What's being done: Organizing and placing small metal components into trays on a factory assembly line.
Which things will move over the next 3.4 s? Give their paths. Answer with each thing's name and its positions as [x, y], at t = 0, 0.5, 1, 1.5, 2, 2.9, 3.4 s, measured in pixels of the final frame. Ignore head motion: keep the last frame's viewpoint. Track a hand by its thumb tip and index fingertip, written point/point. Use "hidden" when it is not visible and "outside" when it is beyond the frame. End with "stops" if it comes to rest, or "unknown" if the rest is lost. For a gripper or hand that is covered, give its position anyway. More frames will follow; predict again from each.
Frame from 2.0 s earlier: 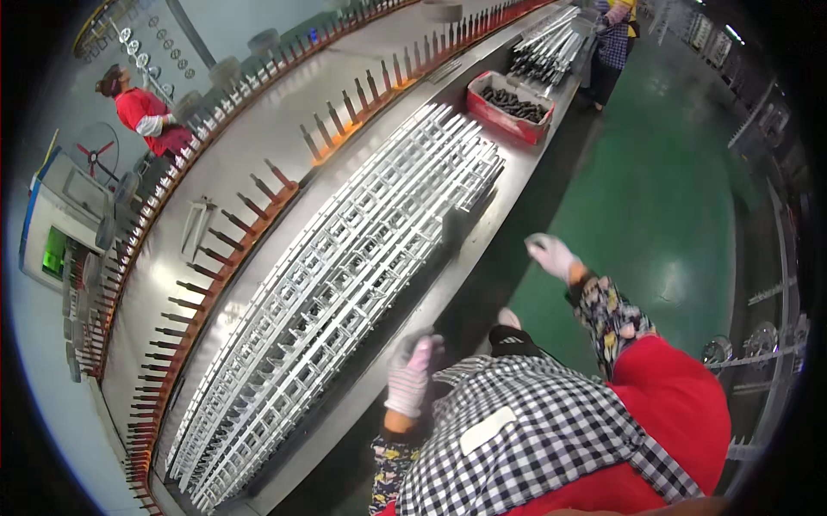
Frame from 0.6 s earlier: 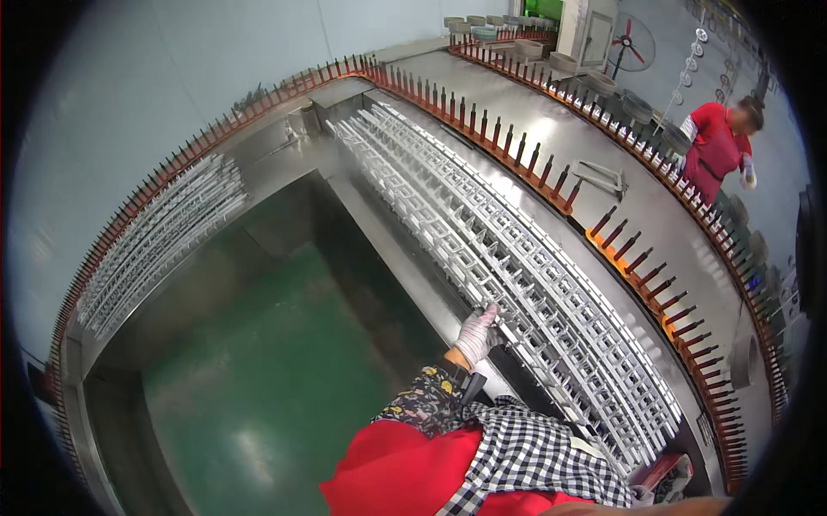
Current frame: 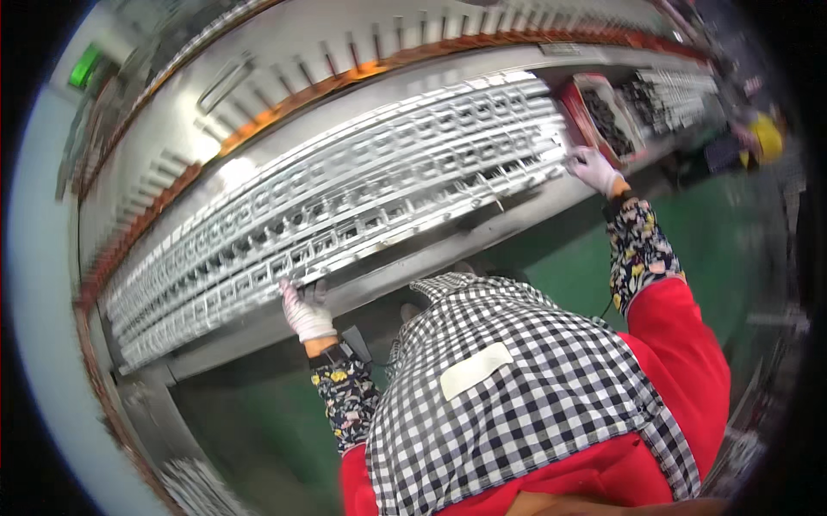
long silver pegged rack: [368, 243] [370, 240] [356, 206] [341, 224] [276, 221] [185, 260] [233, 222]
gray cup with gold insert: [650, 74] [650, 74] [650, 74] outside [56, 271] [65, 290] [80, 288]
left hand: [279, 280]/[285, 271] [290, 276]/[301, 276] [394, 58]/[369, 46] outside [151, 243]/[158, 232] [128, 292]/[126, 282] [145, 288]/[148, 285]
right hand: [568, 163]/[567, 161] [581, 174]/[578, 169] [565, 160]/[567, 153] [560, 150]/[558, 144] [427, 116]/[429, 101] [216, 204]/[226, 202] [251, 183]/[263, 169]

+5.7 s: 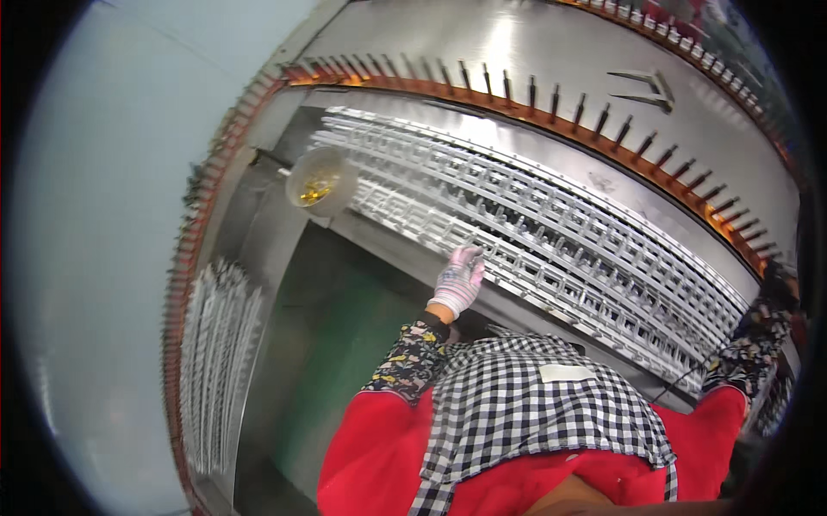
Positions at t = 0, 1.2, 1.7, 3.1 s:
long silver pegged rack: [485, 268] [508, 267] [517, 265] [475, 231]
gray-green cup with gold insert: hidden [453, 220] [463, 207] [486, 189]
left hand: [478, 267]/[480, 252] [391, 281]/[394, 269] [441, 230]/[444, 215] [439, 217]/[446, 205]
right hand: [800, 209]/[797, 205] [446, 237]/[453, 227] [447, 231]/[451, 216] [469, 211]/[470, 208]

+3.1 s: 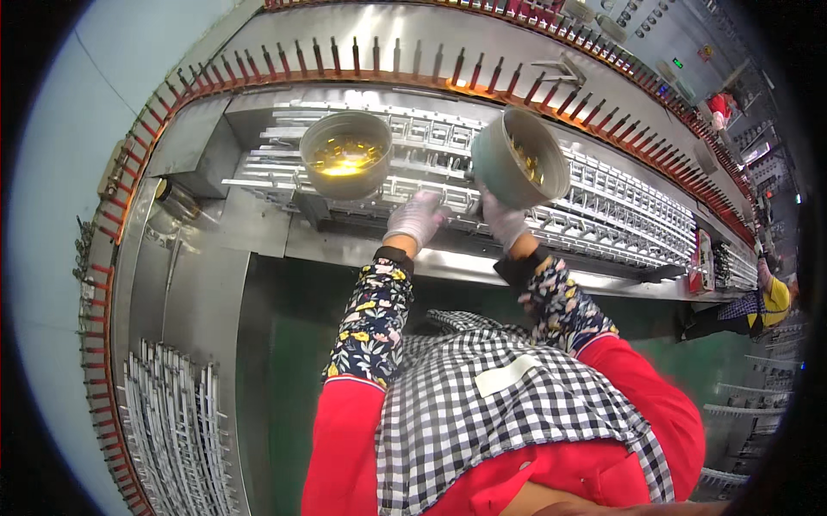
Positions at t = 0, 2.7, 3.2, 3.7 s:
long silver pegged rack: [472, 217] [591, 265] [570, 271] [572, 282]
gray-green cup with gold insert: [519, 160] [591, 240] stops
gray cup with gold insert: [704, 157] [661, 258] [620, 253] [689, 250]
gray cup with gold insert: hidden [757, 217] [757, 217] [707, 190]
left hand: [442, 211]/[439, 199] [528, 275]/[519, 259] [495, 274]/[489, 267] [524, 283]/[511, 275]
right hand: [476, 194]/[471, 193] [551, 277]/[549, 263] [713, 210]/[706, 204] [687, 196]/[686, 196]

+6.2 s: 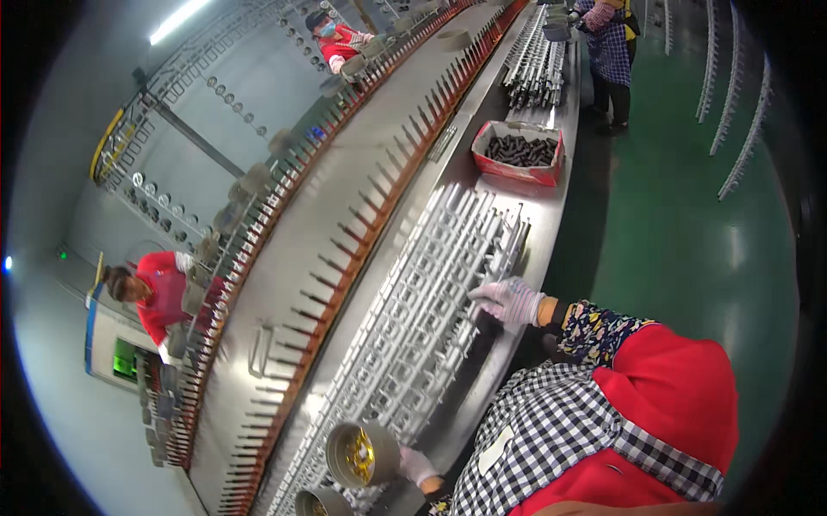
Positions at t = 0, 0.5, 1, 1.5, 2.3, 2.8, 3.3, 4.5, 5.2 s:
long silver pegged rack: [433, 406] [452, 392] [454, 404] [437, 451] [419, 461] [426, 448] [418, 436] [414, 429] [406, 445]
gray cup with gold insert: [452, 40] [452, 40] [452, 40] [452, 40] [451, 150] [444, 281] [408, 356] [386, 356] [384, 359]
left hand: [396, 444]/[398, 444] [402, 467]/[399, 477] [403, 482]/[399, 493] [410, 481]/[403, 489] [402, 469]/[399, 483] [413, 451]/[401, 449] [419, 446]/[403, 437] [415, 452]/[403, 442] [400, 463]/[384, 448]
right hand: [486, 302]/[478, 296] [484, 252]/[478, 252] [489, 172]/[484, 176] [443, 110]/[444, 112] unknown

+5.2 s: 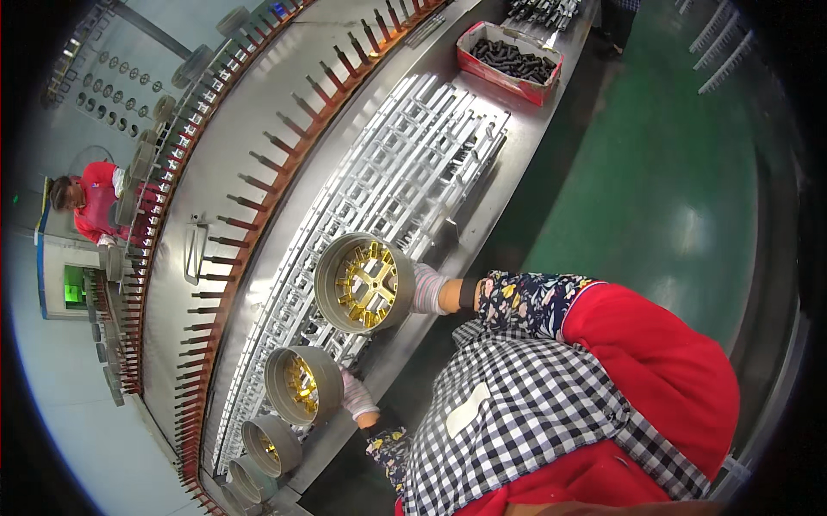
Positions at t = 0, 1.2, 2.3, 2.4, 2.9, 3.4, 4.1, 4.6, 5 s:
long silver pegged rack: [351, 361] [362, 360] [332, 339] [328, 338] [326, 346] [297, 355] [271, 126] [254, 34] outside
gray cup with gold insert: [238, 498] [238, 498] [238, 498] [238, 498] [238, 498] [195, 467] hidden hidden hidden
gray-green cup with gold insert: [252, 479] [252, 479] [252, 479] [252, 479] [252, 479] [212, 445] hidden hidden hidden
gray cup with gold insert: [271, 445] [271, 445] [271, 445] [271, 445] [271, 445] [236, 400] [139, 88] outside hidden
gray cup with gold insert: [304, 384] [304, 384] [304, 384] [304, 384] [304, 384] [278, 312] [283, 60] outside outside
gray cup with gold insert: [364, 283] [354, 270] [354, 270] [354, 270] [354, 270] [355, 184] [413, 66] [473, 64] [531, 81]
gray cup with gold insert: hidden outside [434, 160] [441, 184] [422, 185] [428, 98] [450, 84] [500, 104] [526, 152]
left hand: [343, 379]/[331, 363] [357, 379]/[350, 378] [329, 350]/[317, 351] [326, 346]/[317, 347] [324, 362]/[315, 359] [265, 408]/[260, 388] [112, 194]/[123, 167] [97, 31]/outside outside
right hand: [392, 298]/[384, 290] [416, 52]/[414, 55] [435, 203]/[419, 197] [431, 214]/[418, 208] [428, 222]/[419, 213] [431, 144]/[427, 140] [459, 122]/[459, 126] [479, 147]/[482, 152] [509, 209]/[515, 208]

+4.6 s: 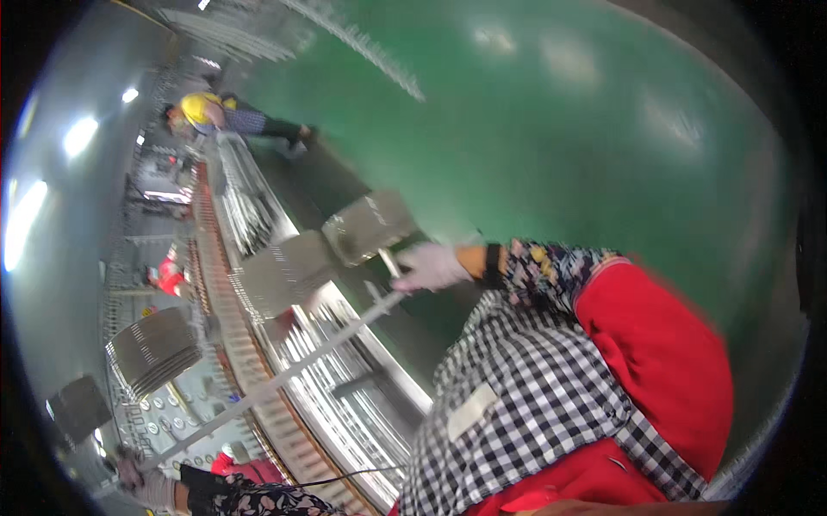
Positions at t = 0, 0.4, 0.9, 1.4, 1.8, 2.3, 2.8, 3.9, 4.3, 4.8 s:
long silver pegged rack: [168, 454] [191, 223] outside outside outside outside outside hidden hidden hidden
gray cup with gold insert: [78, 408] [58, 163] outside outside outside hidden hidden hidden hidden hidden
gray cup with gold insert: [154, 352] [209, 142] [383, 85] [302, 16] outside outside hidden hidden hidden hidden
gray cup with gold insert: [284, 272] [356, 179] [471, 187] [439, 111] [400, 37] [400, 37] [400, 37] hidden hidden hidden
gray cup with gold insert: [370, 227] [449, 214] [491, 237] [466, 164] [433, 84] [433, 84] [433, 84] hidden hidden hidden
left hand: [113, 477]/[104, 448] [155, 272]/[177, 235] outside outside [248, 20]/[237, 18] [490, 449]/[480, 444] outside outside outside outside
right hand: [400, 287]/[413, 279] [498, 278]/[504, 261] [576, 264]/[580, 256] [575, 278]/[583, 266] [585, 275]/[592, 262] [573, 319]/[575, 306] [513, 491]/[517, 482] [385, 467]/[379, 469] [362, 484]/[358, 489] [379, 478]/[374, 485]

